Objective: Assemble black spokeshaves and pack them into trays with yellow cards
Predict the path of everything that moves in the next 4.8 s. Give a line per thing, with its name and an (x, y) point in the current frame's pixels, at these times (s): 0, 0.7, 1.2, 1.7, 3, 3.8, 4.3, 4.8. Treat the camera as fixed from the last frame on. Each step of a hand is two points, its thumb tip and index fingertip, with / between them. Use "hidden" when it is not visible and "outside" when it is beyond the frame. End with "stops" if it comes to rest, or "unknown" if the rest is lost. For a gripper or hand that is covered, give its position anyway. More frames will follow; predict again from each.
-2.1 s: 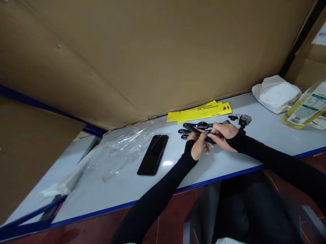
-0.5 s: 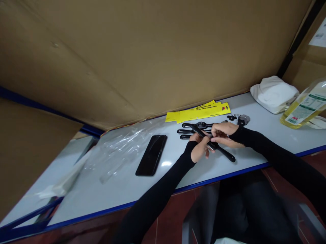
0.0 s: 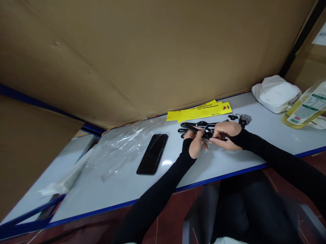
black spokeshave: (207, 136) (210, 139) (211, 140) (215, 144) (208, 135) (208, 132) (211, 130) (208, 130)
left hand: (207, 129)/(201, 128) (214, 133)/(205, 132) (214, 133)/(206, 132) (219, 137)/(212, 136) (212, 128)/(204, 130) (210, 126)/(204, 128) stops
right hand: (211, 140)/(214, 139) (211, 138)/(216, 136) (215, 136)/(210, 137) (214, 145)/(217, 139) (208, 136)/(211, 132) (210, 131)/(209, 132) (212, 127)/(210, 127) (209, 128)/(212, 129)

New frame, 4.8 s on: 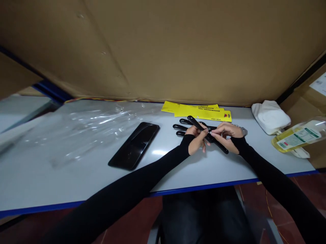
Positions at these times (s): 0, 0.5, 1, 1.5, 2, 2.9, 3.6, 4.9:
black spokeshave: (209, 136) (208, 136) (210, 138) (211, 140) (211, 140) (211, 140) (213, 145) (212, 141)
left hand: (214, 129)/(206, 130) (213, 129)/(206, 130) (214, 131)/(207, 131) (216, 132)/(209, 133) (215, 133)/(209, 133) (215, 134)/(208, 133) (215, 136)/(211, 136) (218, 136)/(210, 135)
right hand: (211, 133)/(213, 135) (210, 136)/(213, 137) (214, 137)/(213, 137) (215, 137)/(216, 139) (213, 140)/(215, 141) (215, 137)/(216, 139) (215, 140)/(217, 141) (213, 141)/(215, 138)

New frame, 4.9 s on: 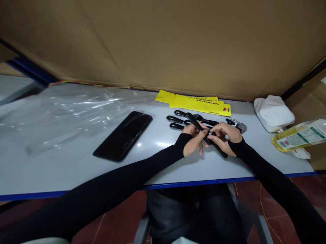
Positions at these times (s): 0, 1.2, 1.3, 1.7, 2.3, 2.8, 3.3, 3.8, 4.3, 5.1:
right hand: (208, 136)/(212, 133) (209, 134)/(208, 133) (208, 135)/(209, 132) (212, 136)/(207, 135) (211, 138)/(208, 138) (213, 136)/(210, 132) (214, 136)/(212, 131) (211, 137)/(208, 132) (213, 137)/(208, 137) (209, 137)/(208, 135)

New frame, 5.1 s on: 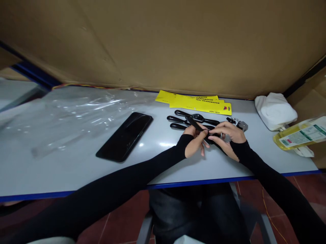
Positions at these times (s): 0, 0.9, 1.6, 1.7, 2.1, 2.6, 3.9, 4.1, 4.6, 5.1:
right hand: (209, 136)/(209, 135) (211, 135)/(216, 134) (213, 133)/(215, 134) (213, 133)/(214, 134) (213, 133)/(213, 135) (214, 133)/(213, 131) (212, 134)/(215, 134) (211, 134)/(215, 134) (209, 133)/(213, 137) (212, 134)/(217, 141)

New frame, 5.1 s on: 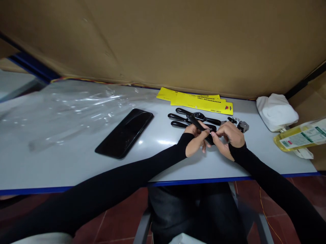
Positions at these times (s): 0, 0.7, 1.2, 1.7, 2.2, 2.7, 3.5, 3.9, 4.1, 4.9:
right hand: (214, 133)/(219, 140) (218, 141)/(208, 135) (214, 143)/(211, 136) (215, 143)/(212, 128) (215, 143)/(212, 134) (214, 143)/(224, 145) (216, 141)/(216, 138) (215, 141)/(218, 140) (215, 141)/(223, 144) (214, 140)/(215, 138)

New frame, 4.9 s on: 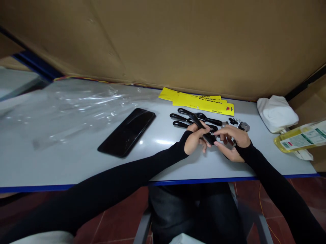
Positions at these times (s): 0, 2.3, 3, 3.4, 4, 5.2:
black spokeshave: (210, 136) (230, 130) (229, 111) (225, 115) (214, 129) (210, 123)
clear plastic tray: hidden (170, 86) (214, 98) (201, 113) (212, 128) (209, 125)
left hand: (213, 129)/(208, 130) (173, 103)/(180, 100) (214, 106)/(204, 93) (209, 110)/(206, 108) (218, 124)/(212, 120) (215, 124)/(209, 118)
right hand: (216, 140)/(216, 138) (228, 116)/(227, 129) (226, 96)/(225, 106) (218, 109)/(221, 113) (212, 125)/(212, 124) (214, 124)/(214, 126)

